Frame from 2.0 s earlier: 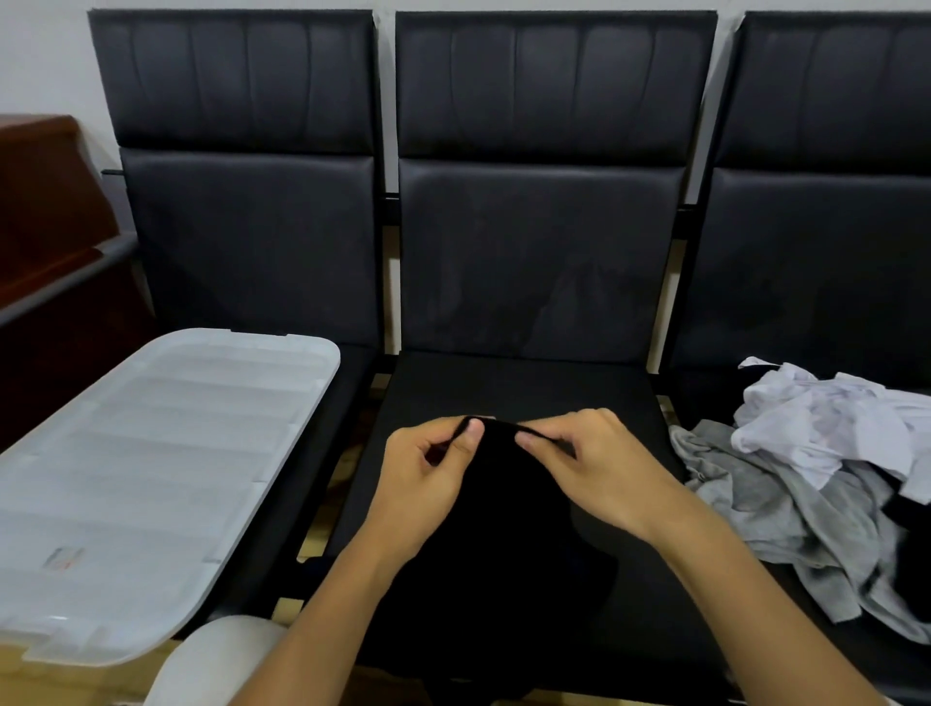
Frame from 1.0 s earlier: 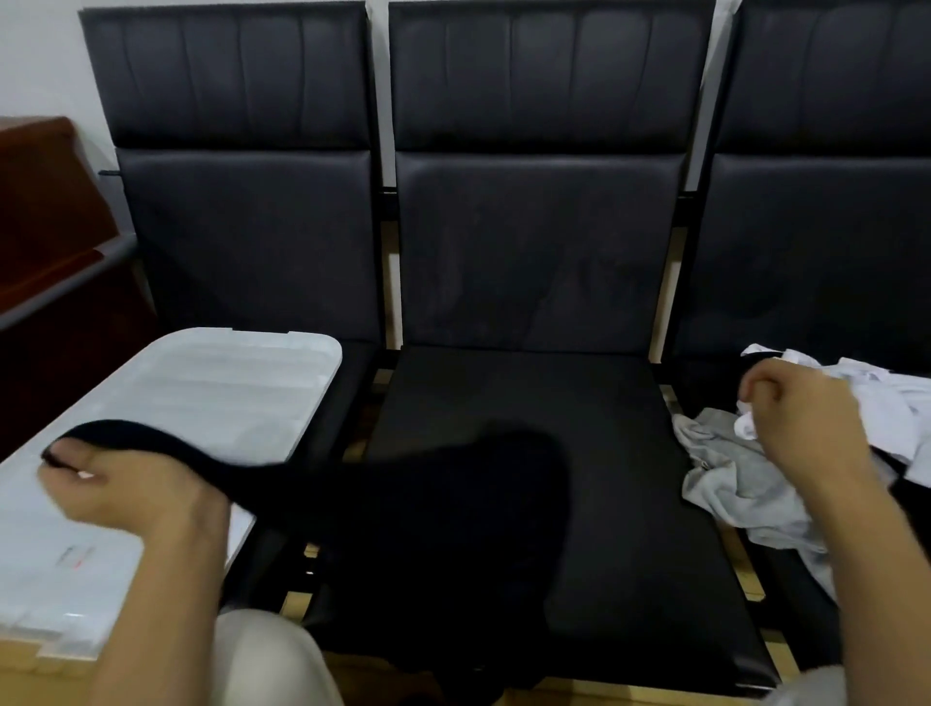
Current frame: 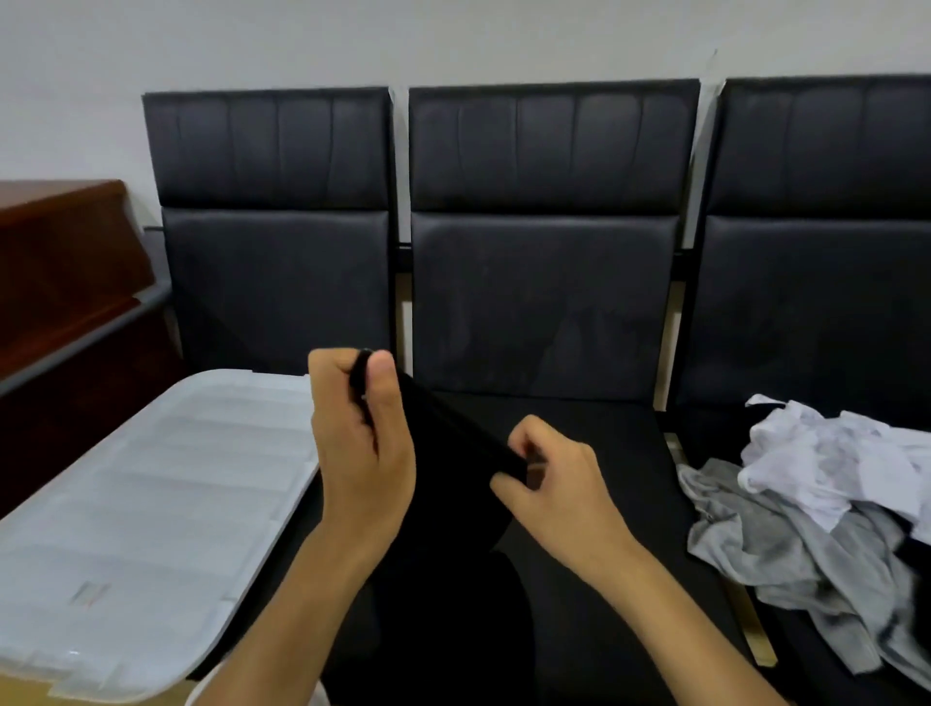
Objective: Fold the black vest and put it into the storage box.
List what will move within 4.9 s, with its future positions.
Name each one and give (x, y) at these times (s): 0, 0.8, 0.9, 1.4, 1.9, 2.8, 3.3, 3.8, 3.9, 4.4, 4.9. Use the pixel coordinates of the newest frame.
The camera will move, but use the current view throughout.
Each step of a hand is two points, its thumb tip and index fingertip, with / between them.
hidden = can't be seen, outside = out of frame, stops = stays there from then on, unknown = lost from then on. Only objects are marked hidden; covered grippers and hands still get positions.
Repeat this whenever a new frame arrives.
black vest: (448, 539) (497, 501) (501, 509) (480, 514) (502, 506) (488, 569) (447, 535) (519, 595) (540, 640) (541, 547) (490, 412)
left hand: (382, 349)/(387, 374) outside/(380, 35) outside outside/(369, 40) outside outside/(33, 148) outside (76, 230)/(118, 199) (71, 310)/(134, 265) (208, 244)/(223, 232) (213, 389)/(215, 381)
right hand: (494, 479)/(518, 476) (478, 316)/(465, 289) (466, 326)/(465, 292) (588, 411)/(561, 436) (577, 416)/(569, 352) (780, 424)/(729, 349) (844, 462)/(812, 479) (822, 467)/(790, 461) outside/(839, 402) (822, 367)/(822, 344) (738, 438)/(760, 428)

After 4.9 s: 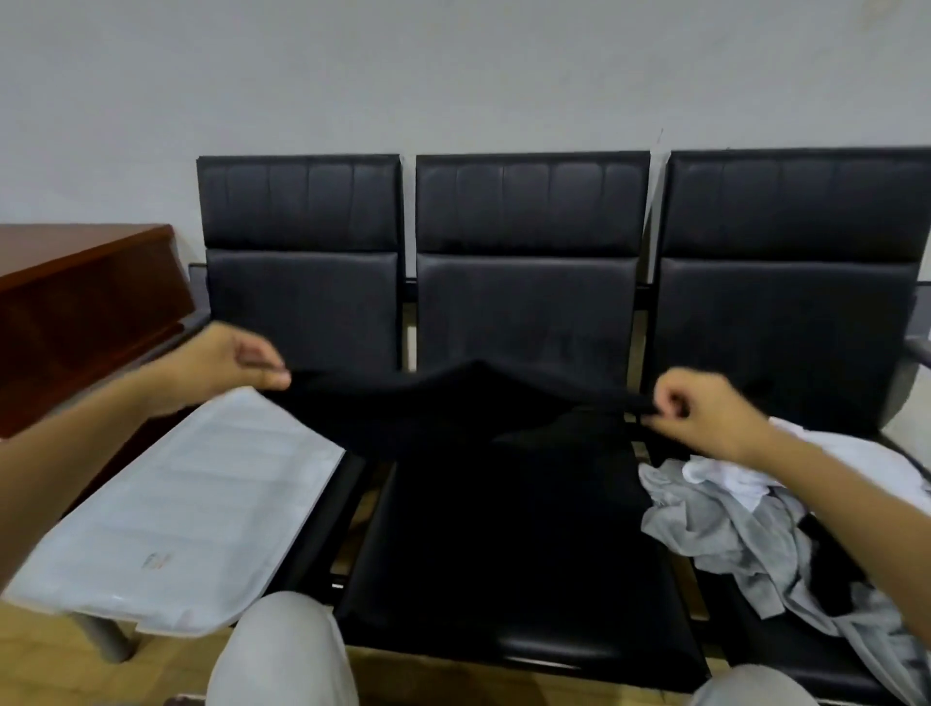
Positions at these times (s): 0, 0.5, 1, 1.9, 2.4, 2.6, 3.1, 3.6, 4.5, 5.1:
black vest: (473, 408) (523, 479) (522, 477) (573, 508) (551, 474) (492, 474) (494, 506) (495, 485) (492, 412) (523, 451)
left hand: (280, 391)/(283, 385) (455, 520)/(459, 499) (534, 540)/(531, 524) (640, 471)/(653, 468) (608, 374)/(611, 376) (513, 385)/(507, 391) (552, 450)/(583, 452) (466, 410)/(486, 409) (281, 281)/(317, 281) (315, 354)/(331, 354)
right hand: (653, 429)/(658, 418) (627, 540)/(643, 519) (646, 529)/(664, 508) (700, 527)/(713, 529) (611, 458)/(617, 448) (543, 486)/(541, 462) (540, 542)/(556, 526) (603, 497)/(603, 487) (747, 290)/(712, 291) (726, 358)/(702, 356)

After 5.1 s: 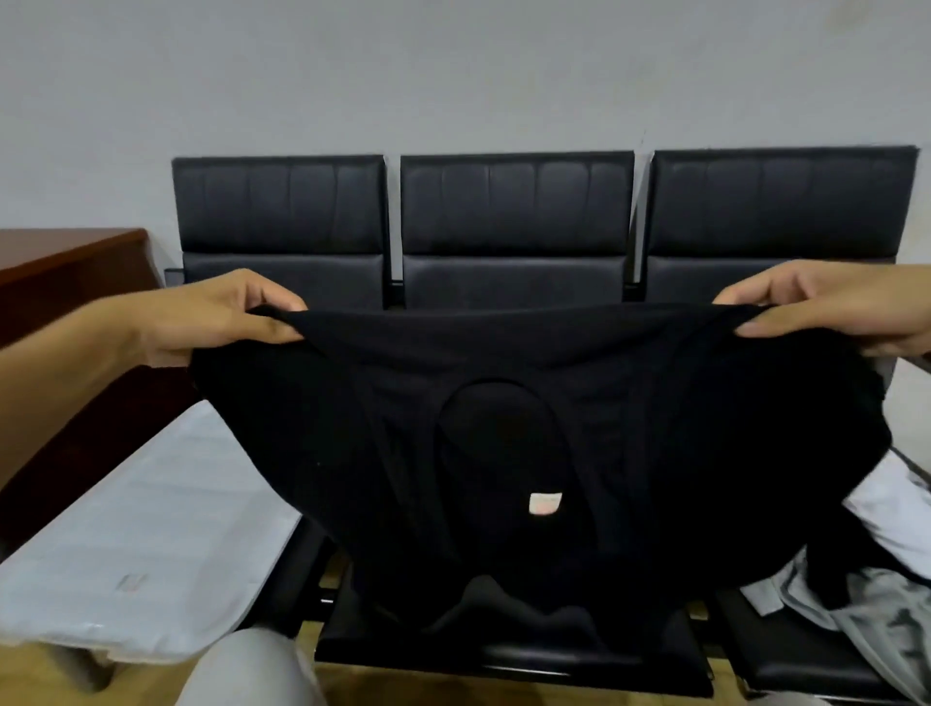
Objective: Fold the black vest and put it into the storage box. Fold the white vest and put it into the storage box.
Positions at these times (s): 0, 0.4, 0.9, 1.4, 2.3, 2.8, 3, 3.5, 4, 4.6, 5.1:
black vest: (524, 451) (513, 505) (511, 490) (520, 513) (544, 554) (511, 511) (388, 470) outside outside hidden hidden
left hand: (301, 353)/(317, 356) (396, 385)/(381, 395) (407, 424)/(414, 420) (400, 521)/(415, 508) (570, 506)/(550, 462) (508, 487)/(488, 470) (342, 485)/(345, 468) outside outside (426, 518)/(429, 525) (612, 507)/(617, 517)
right hand: (729, 349)/(702, 349) (620, 371)/(623, 386) (619, 420)/(610, 409) (448, 563)/(453, 508) (597, 540)/(627, 523) (541, 506)/(543, 494) (428, 475)/(435, 443) outside outside (432, 520)/(431, 531) (816, 511)/(875, 488)

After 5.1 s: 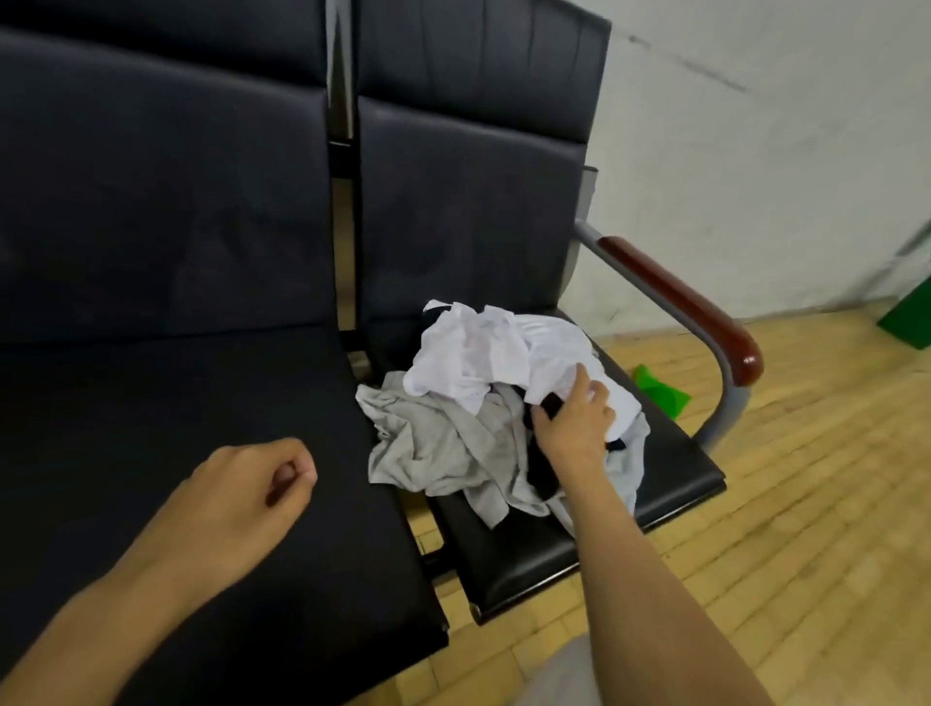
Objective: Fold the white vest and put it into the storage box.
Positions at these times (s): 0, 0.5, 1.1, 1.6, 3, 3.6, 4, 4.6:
white vest: (465, 354) (467, 354) (181, 448) (158, 592) (35, 624) (80, 585) (108, 572) outside
left hand: (310, 479)/(315, 495) (248, 484)/(248, 495) (109, 448)/(110, 381) (144, 478)/(178, 486) outside outside outside unknown
right hand: (537, 405)/(580, 372) (509, 373)/(501, 366) (310, 277)/(335, 343) (199, 276)/(161, 336) (319, 437)/(323, 463) (318, 343)/(314, 370) (329, 351)/(337, 358) (277, 342)/(299, 358)

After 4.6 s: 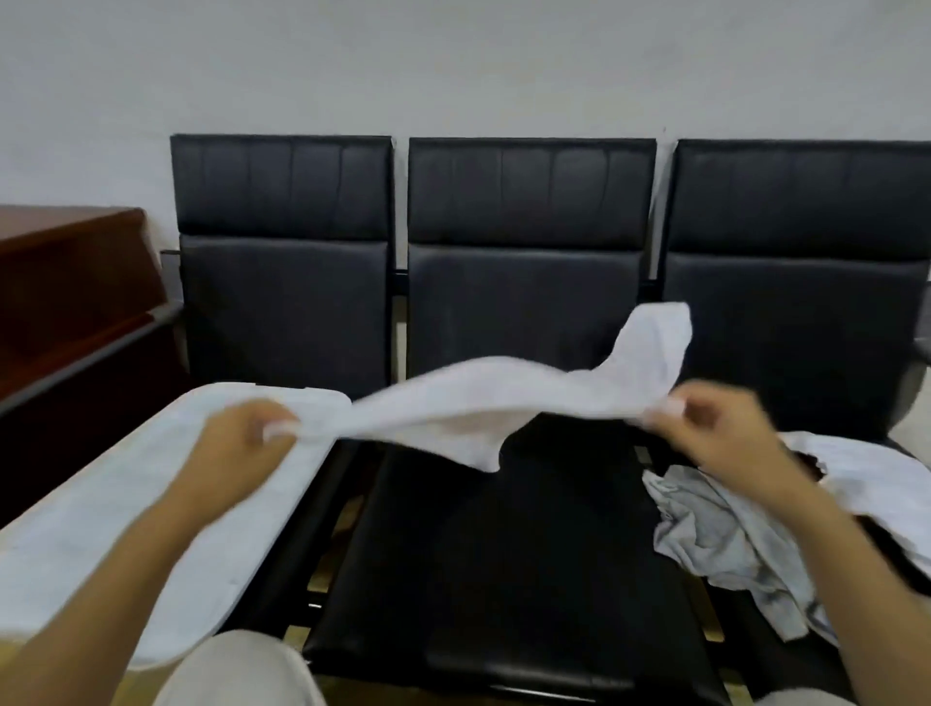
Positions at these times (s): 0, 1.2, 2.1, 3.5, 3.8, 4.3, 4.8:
white vest: (495, 400) (533, 498) (607, 496) (499, 536) (498, 498) (510, 342) (545, 388)
left hand: (287, 434)/(299, 433) (615, 491)/(604, 477) (677, 397)/(681, 396) (560, 475)/(564, 478) (508, 400)/(521, 406) (336, 222)/(346, 228) (302, 226)/(310, 249)
right hand: (643, 416)/(652, 427) (645, 470)/(642, 475) (726, 471)/(714, 495) (567, 552)/(582, 548) (615, 509)/(620, 502) (743, 282)/(721, 269) (792, 210)/(785, 224)

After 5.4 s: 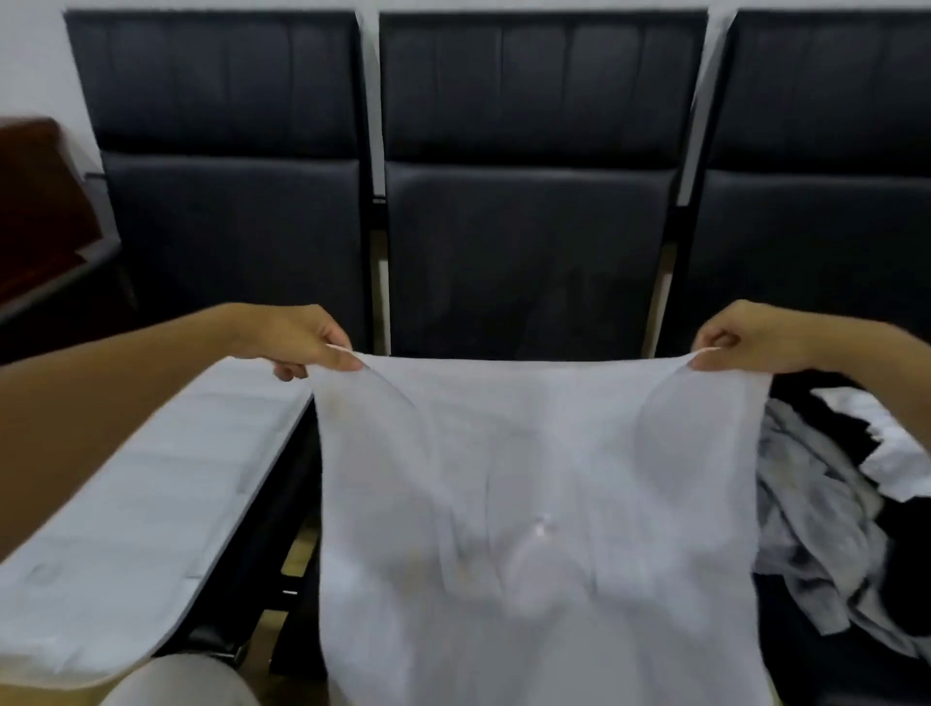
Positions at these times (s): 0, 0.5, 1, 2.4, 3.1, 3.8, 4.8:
white vest: (541, 524) (515, 510) (518, 543) (599, 551) outside outside hidden
left hand: (357, 369)/(337, 386) (373, 341)/(373, 343) (361, 638)/(388, 574) (619, 495)/(605, 463) outside outside (577, 490)/(586, 501)
right hand: (691, 366)/(701, 376) (639, 335)/(634, 337) (712, 563)/(647, 548) (660, 571)/(702, 562) (81, 602)/(137, 604) outside (802, 480)/(820, 473)

